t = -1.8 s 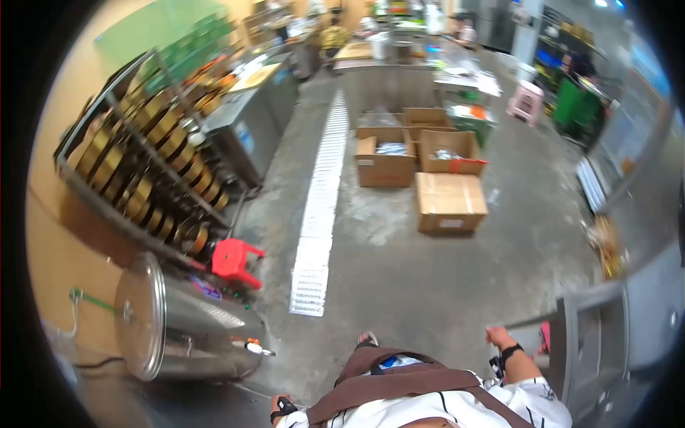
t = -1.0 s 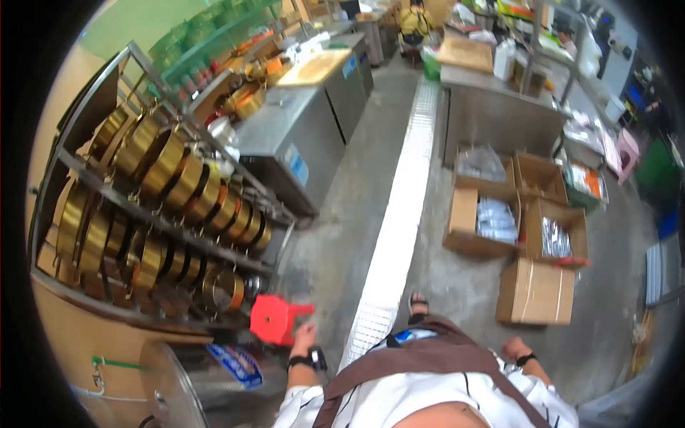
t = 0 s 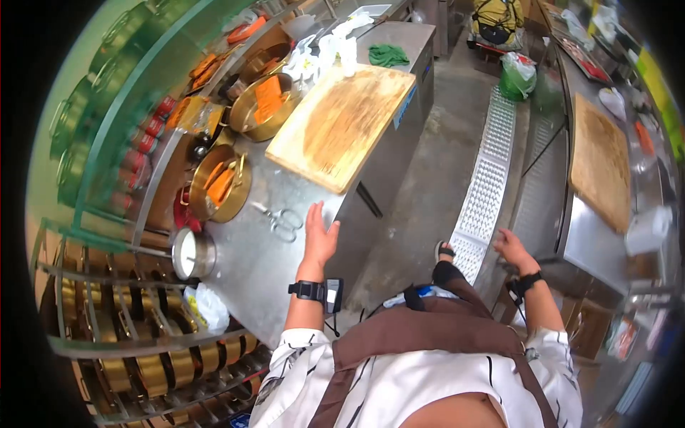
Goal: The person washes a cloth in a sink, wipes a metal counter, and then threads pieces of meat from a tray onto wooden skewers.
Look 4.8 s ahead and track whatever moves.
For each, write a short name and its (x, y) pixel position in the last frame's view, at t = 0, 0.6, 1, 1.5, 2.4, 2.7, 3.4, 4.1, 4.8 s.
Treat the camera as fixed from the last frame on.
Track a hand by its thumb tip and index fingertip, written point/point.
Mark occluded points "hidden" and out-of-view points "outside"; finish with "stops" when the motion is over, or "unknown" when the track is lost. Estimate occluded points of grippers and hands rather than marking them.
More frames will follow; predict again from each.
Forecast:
bunch of white plastic bags: (326, 53) (326, 53) (327, 63) (304, 69) (325, 15) (318, 28) (324, 90) (338, 34) (442, 3)
left hand: (335, 226)/(319, 206) (329, 160)/(309, 154) (339, 147)/(320, 152) unknown
right hand: (494, 244)/(499, 230) (381, 49)/(364, 36) (345, 54)/(342, 56) (318, 66)/(310, 66) (338, 9)/(339, 7) (330, 18)/(325, 17) (310, 80)/(305, 81) (352, 29)/(348, 21) (473, 8)/outside

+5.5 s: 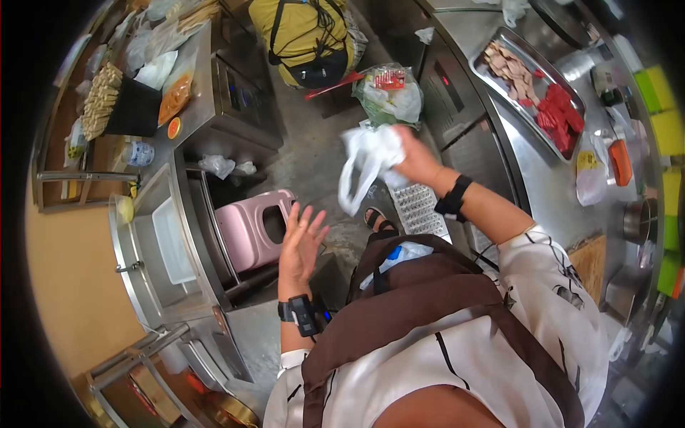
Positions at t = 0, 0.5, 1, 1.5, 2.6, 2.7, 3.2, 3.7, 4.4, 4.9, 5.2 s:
bunch of white plastic bags: (369, 158) (391, 65) (389, 98) (393, 107) hidden hidden hidden hidden hidden hidden hidden
round orange jar lid: (173, 128) (173, 128) (173, 128) (173, 128) (173, 128) (173, 128) (167, 136) (123, 151) stops
left hand: (303, 222)/(300, 204) (289, 203)/(286, 203) (315, 171)/(312, 172) (320, 176)/(314, 181) (206, 226)/(206, 230) (201, 232)/(200, 237) (181, 244)/(184, 250) (177, 245)/(180, 253) (214, 287)/(223, 298) (250, 338)/(259, 338) (204, 326)/(211, 326)
right hand: (385, 160)/(391, 131) (392, 56)/(403, 53) (387, 99)/(392, 88) (393, 101)/(393, 99) (191, 121)/(187, 114) (181, 129)/(175, 120) (165, 144)/(160, 135) (124, 154)/(112, 151) (129, 166)/(118, 163) (151, 238)/(149, 239) (171, 245)/(171, 241)

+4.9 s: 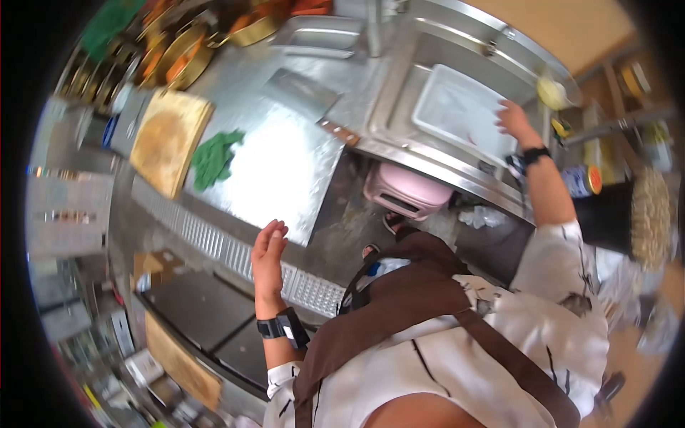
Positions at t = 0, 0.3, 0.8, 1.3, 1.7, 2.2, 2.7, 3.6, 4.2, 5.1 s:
green cloth: (215, 158) (215, 158) (215, 158) (215, 158) (215, 158) (215, 158) (209, 165) (284, 160) (366, 79) (456, 109)
cleaver with wooden handle: (305, 98) (305, 98) (305, 98) (305, 98) (300, 96) (288, 107) (182, 235) (204, 188) (227, 145) (327, 87)
left hand: (277, 231)/(278, 221) (333, 151)/(332, 146) (412, 90)/(414, 94) (397, 82)/(401, 82) (336, 120)/(311, 125) (281, 140)/(278, 143) (206, 264)/(204, 266) (215, 221)/(214, 224) (238, 186)/(231, 186) (320, 134)/(313, 133)
right hand: (498, 114)/(499, 106) (472, 113)/(477, 112) (442, 95)/(439, 102) (420, 89)/(420, 86) (345, 122)/(345, 121) (322, 73)/(314, 74) (207, 162)/(196, 154) (273, 196)/(260, 175) (368, 83)/(368, 72) (458, 90)/(461, 92)

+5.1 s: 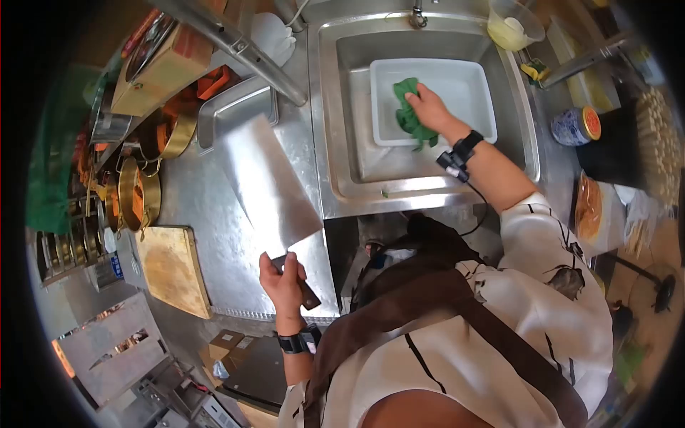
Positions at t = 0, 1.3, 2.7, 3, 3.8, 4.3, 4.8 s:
green cloth: (413, 111) (432, 98) (424, 112) (412, 116) (415, 107) (428, 117) (413, 115)
cleaver with wooden handle: (272, 187) (265, 202) stops
left hand: (293, 254)/(286, 255) (345, 147)/(345, 144) (422, 92)/(421, 98) (413, 109)/(404, 113) (413, 91)/(422, 98) (411, 101)/(406, 112) (409, 107)/(414, 121)
right hand: (405, 98)/(410, 94) (433, 121)/(425, 109) (440, 92)/(443, 97) (437, 116)/(436, 109) (413, 96)/(417, 100) (447, 101)/(450, 92) (429, 119)/(422, 114)

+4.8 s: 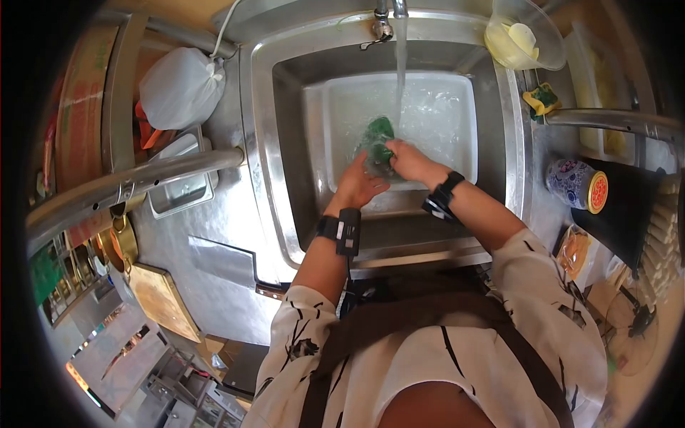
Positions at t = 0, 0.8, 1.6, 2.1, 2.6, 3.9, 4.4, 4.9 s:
green cloth: (378, 147) (409, 151) (399, 139) (387, 176) (355, 166) (397, 176) (386, 154) (409, 185)
left hand: (367, 152)/(375, 161) (397, 135)/(420, 137) (349, 161)/(336, 156) (385, 149)/(394, 154) (335, 162)/(356, 151) (409, 197)/(419, 190) (410, 182)/(393, 170) (419, 203)/(442, 194)
right hand: (394, 161)/(386, 153) (420, 129)/(406, 120) (420, 155)/(415, 148) (398, 189)/(393, 185) (353, 53)/(353, 47) (394, 184)/(373, 159) (376, 157)/(384, 146) (432, 182)/(391, 134)

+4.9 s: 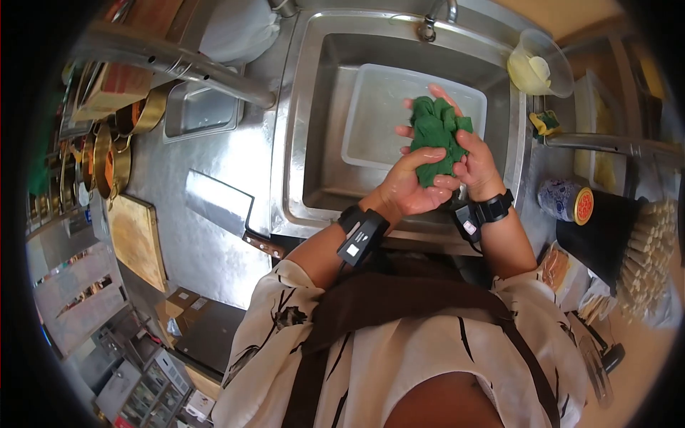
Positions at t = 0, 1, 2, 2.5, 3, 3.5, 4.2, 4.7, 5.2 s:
green cloth: (437, 137) (434, 140) (428, 147) (406, 174) (338, 201) (279, 348) (239, 365) (218, 294) (189, 275)
left hand: (443, 151)/(460, 154) (440, 145)/(447, 153) (434, 170)/(417, 162) (396, 177)/(396, 165) (289, 212)/(291, 202) (346, 399)/(333, 391) (244, 376)/(242, 366) (259, 383)/(261, 377) (291, 420)/(290, 417)
right hand: (459, 131)/(429, 98) (456, 113)/(428, 99) (419, 134)/(425, 138) (417, 160)/(413, 154) (394, 170)/(391, 158) (350, 314)/(324, 280) (208, 356)/(210, 348) (223, 297)/(204, 294) (196, 280)/(182, 278)

